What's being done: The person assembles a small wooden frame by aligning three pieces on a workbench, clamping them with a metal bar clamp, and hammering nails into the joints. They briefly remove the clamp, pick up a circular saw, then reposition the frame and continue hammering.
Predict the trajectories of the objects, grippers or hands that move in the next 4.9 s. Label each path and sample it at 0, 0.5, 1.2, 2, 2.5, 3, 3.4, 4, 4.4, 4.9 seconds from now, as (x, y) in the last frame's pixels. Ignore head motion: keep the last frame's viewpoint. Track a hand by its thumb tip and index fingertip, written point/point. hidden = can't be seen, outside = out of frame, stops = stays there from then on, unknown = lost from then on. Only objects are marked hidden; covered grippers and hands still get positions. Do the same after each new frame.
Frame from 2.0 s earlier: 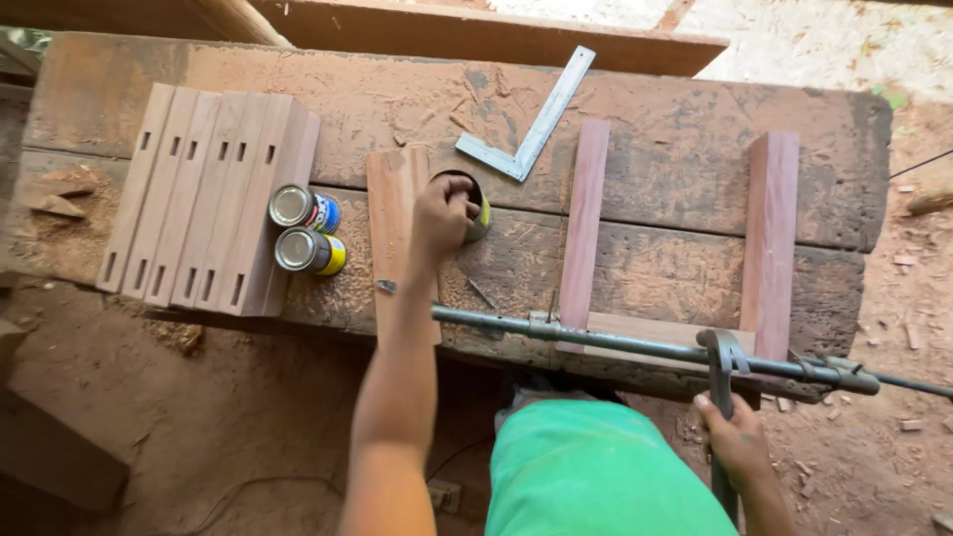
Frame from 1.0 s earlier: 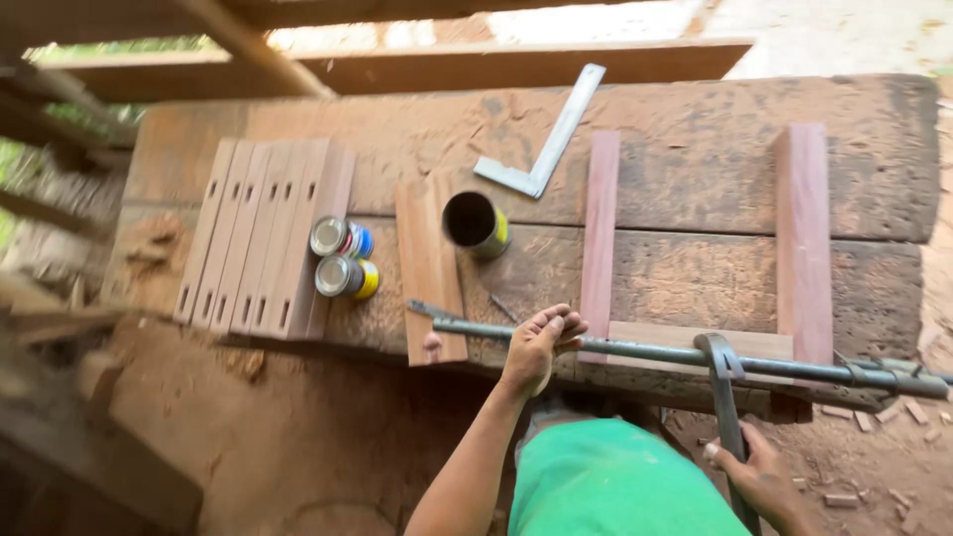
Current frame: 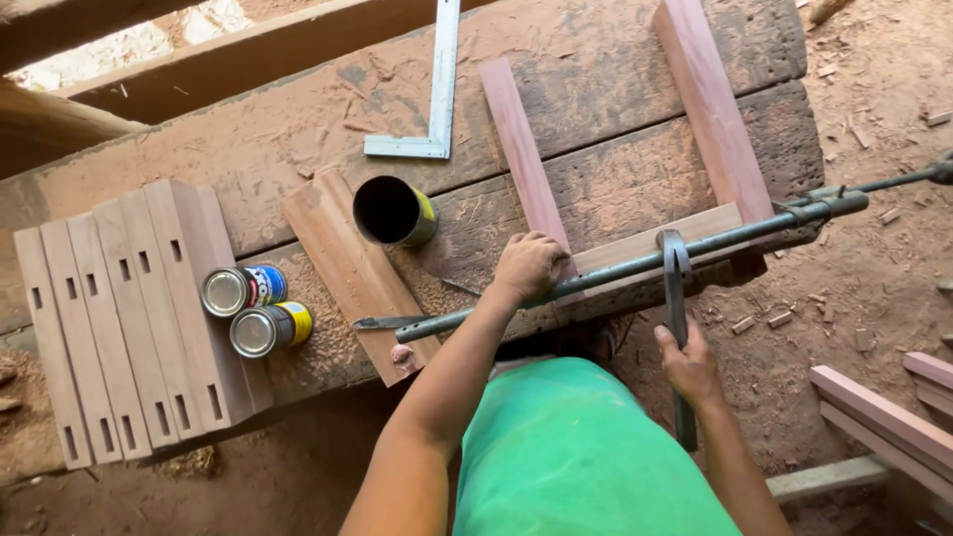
claw hammer: (676, 313) (683, 311) (684, 309) (668, 311) (631, 302) (617, 297) (624, 299) (659, 293) (672, 296) (623, 291)
left hand: (564, 262)/(564, 260) (565, 262)/(563, 261) (566, 264)/(565, 264) (566, 267)/(569, 260) (561, 306)/(529, 245) stops
right hand: (659, 333)/(670, 323) (672, 332)/(674, 324) (659, 349)/(673, 340) (675, 376)/(680, 356) (642, 349)/(646, 344) (624, 345)/(634, 332) (629, 348)/(642, 337) (648, 342)/(660, 335) (655, 345)/(669, 342) (633, 338)/(646, 330)

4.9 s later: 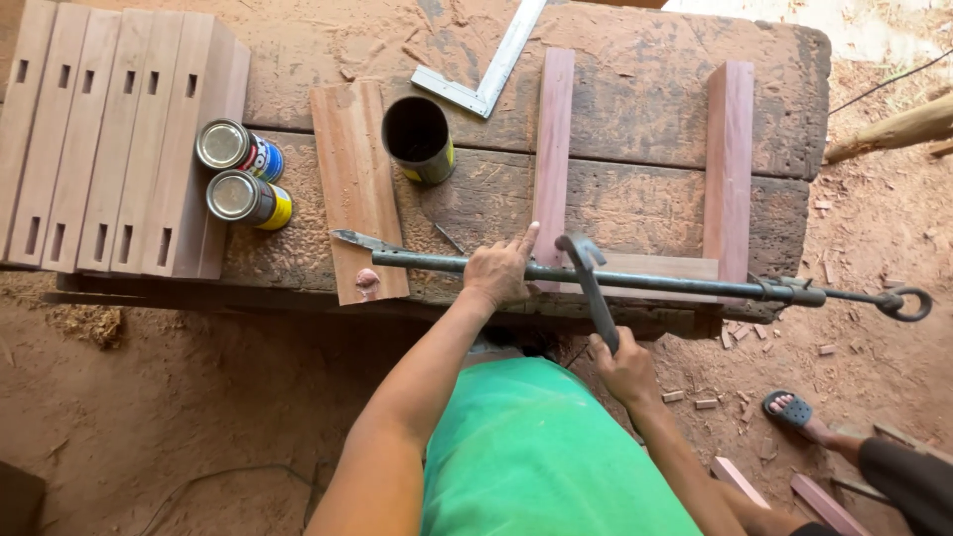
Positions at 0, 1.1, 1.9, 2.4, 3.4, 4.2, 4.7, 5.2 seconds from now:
claw hammer: (596, 298) (614, 311) (635, 293) (631, 293) (594, 308) (589, 312) (588, 312) (581, 308)
left hand: (533, 289)/(531, 225) (534, 289)/(531, 224) (532, 289)/(531, 225) (533, 289)/(531, 223) (415, 134)/(418, 119) (431, 136)/(428, 138) (411, 91)/(416, 69) (491, 153)/(497, 147)
right hand: (588, 342)/(602, 341) (595, 346)/(610, 348) (612, 333)/(627, 344) (611, 329)/(631, 342) (584, 348)/(595, 346) (575, 349)/(583, 353) stops

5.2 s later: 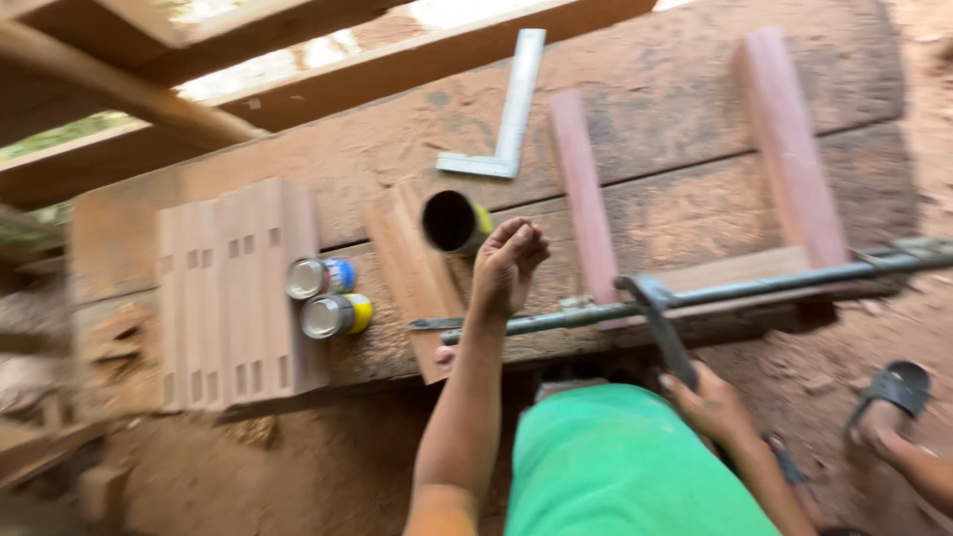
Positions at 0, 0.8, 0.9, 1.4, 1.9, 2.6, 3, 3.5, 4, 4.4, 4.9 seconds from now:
claw hammer: (667, 339) (851, 414) (862, 413) (900, 422) (907, 408) (907, 325) outside outside outside (874, 324) (884, 321)
left hand: (522, 231)/(526, 223) (818, 248)/(818, 242) (827, 242)/(829, 238) (821, 244)/(819, 239) (825, 244)/(823, 238) (825, 253)/(831, 248) (786, 333)/(760, 247) (748, 285)/(750, 250) (739, 282)/(747, 255) (738, 282)/(745, 256) (738, 298)/(739, 256)
right hand: (670, 383)/(677, 384) (822, 453)/(821, 457) (833, 457)/(830, 455) (881, 455)/(871, 459) (893, 439)/(877, 438) (889, 367)/(895, 360) outside outside (908, 355)/(925, 360) (845, 356)/(865, 369) (848, 348)/(866, 359)

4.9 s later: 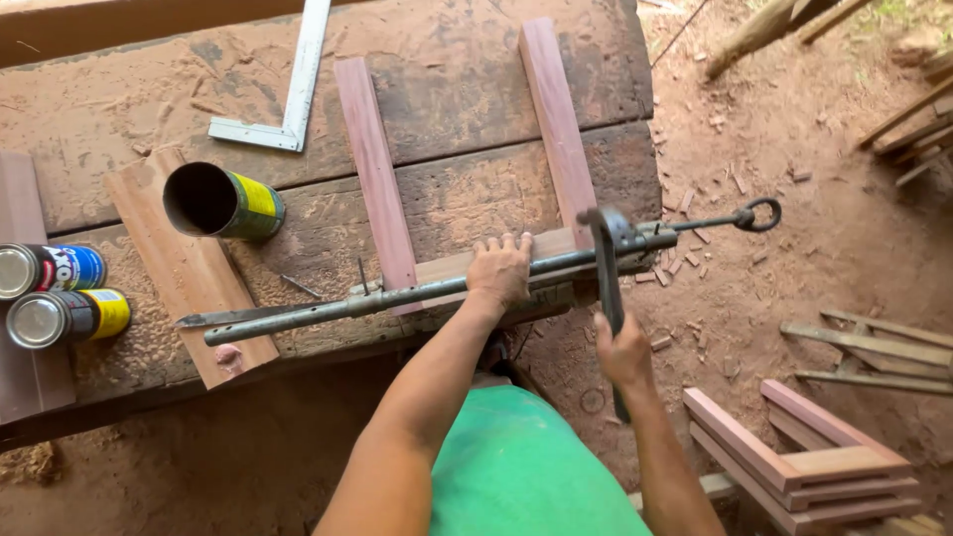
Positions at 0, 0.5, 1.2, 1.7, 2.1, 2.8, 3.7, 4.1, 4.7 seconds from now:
claw hammer: (610, 292) (610, 288) (695, 274) (659, 275) (603, 296) (528, 348) (455, 325) (508, 339) (665, 263)
left hand: (520, 274)/(521, 235) (519, 285)/(521, 234) (519, 279)/(522, 234) (519, 279)/(522, 231) (520, 281)/(520, 231) (400, 318)/(366, 275) (224, 281)/(205, 265) (383, 312)/(373, 291) (494, 276)/(483, 237)
right hand: (585, 317)/(600, 324) (584, 315)/(598, 320) (648, 305)/(651, 312) (626, 314)/(636, 320) (580, 328)/(593, 341) (518, 395)/(522, 392) (448, 371)/(469, 365) (498, 382)/(507, 381) (644, 287)/(642, 300)

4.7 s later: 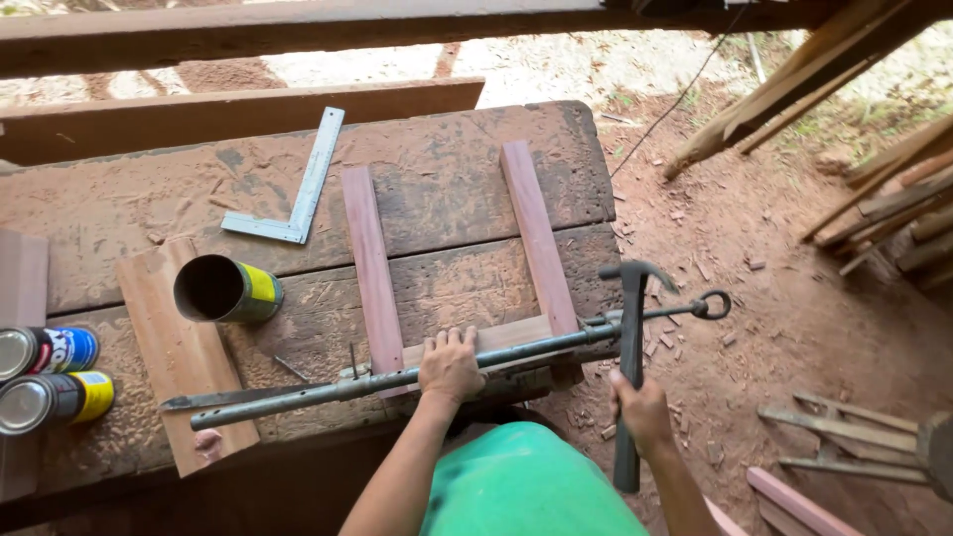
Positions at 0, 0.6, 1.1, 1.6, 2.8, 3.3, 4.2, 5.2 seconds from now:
claw hammer: (631, 354) (582, 213) (582, 213) (582, 213) (582, 213) (582, 213) (577, 208) (585, 421)
metal bar clamp: (469, 362) (470, 361) (442, 365) (476, 359) (512, 331) (494, 338) (482, 335) (482, 335)
left hand: (477, 363)/(466, 326) (478, 372)/(467, 330) (474, 374)/(463, 331) (483, 373)/(471, 335) (488, 336)/(457, 342) (489, 333)/(460, 335) (362, 470)/(337, 475) (254, 268)/(251, 275)
right hand: (614, 376)/(613, 389) (614, 270)/(623, 260) (689, 289)/(702, 296) (708, 287)/(709, 298) (743, 286)/(718, 278) (719, 268)/(711, 278) (592, 269)/(600, 241) (567, 478)/(571, 478)

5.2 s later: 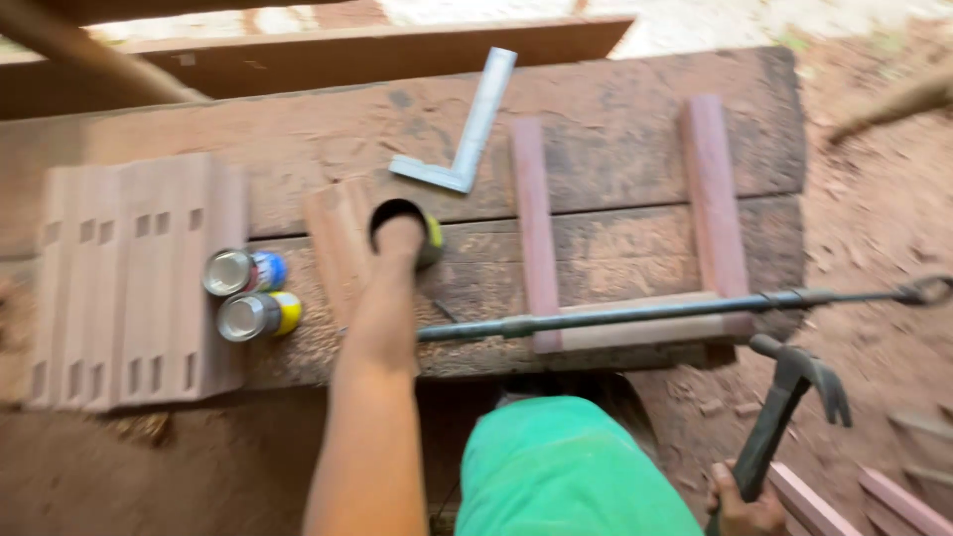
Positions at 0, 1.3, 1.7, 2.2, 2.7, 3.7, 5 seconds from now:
claw hammer: (768, 424) (664, 417) (681, 425) (688, 426) (692, 427) (652, 410) (671, 445)
left hand: (412, 218)/(407, 223) (537, 373)/(542, 353) (550, 354)/(549, 344) (550, 351)/(550, 342) (550, 350)/(549, 341) (537, 356)/(533, 345) (533, 346)/(522, 313)
right hand: (722, 472)/(724, 472) (659, 453)/(663, 454) (681, 457)/(683, 447) (688, 454)/(689, 442) (689, 463)/(690, 450) (678, 453)/(676, 445) (689, 474)/(684, 460)

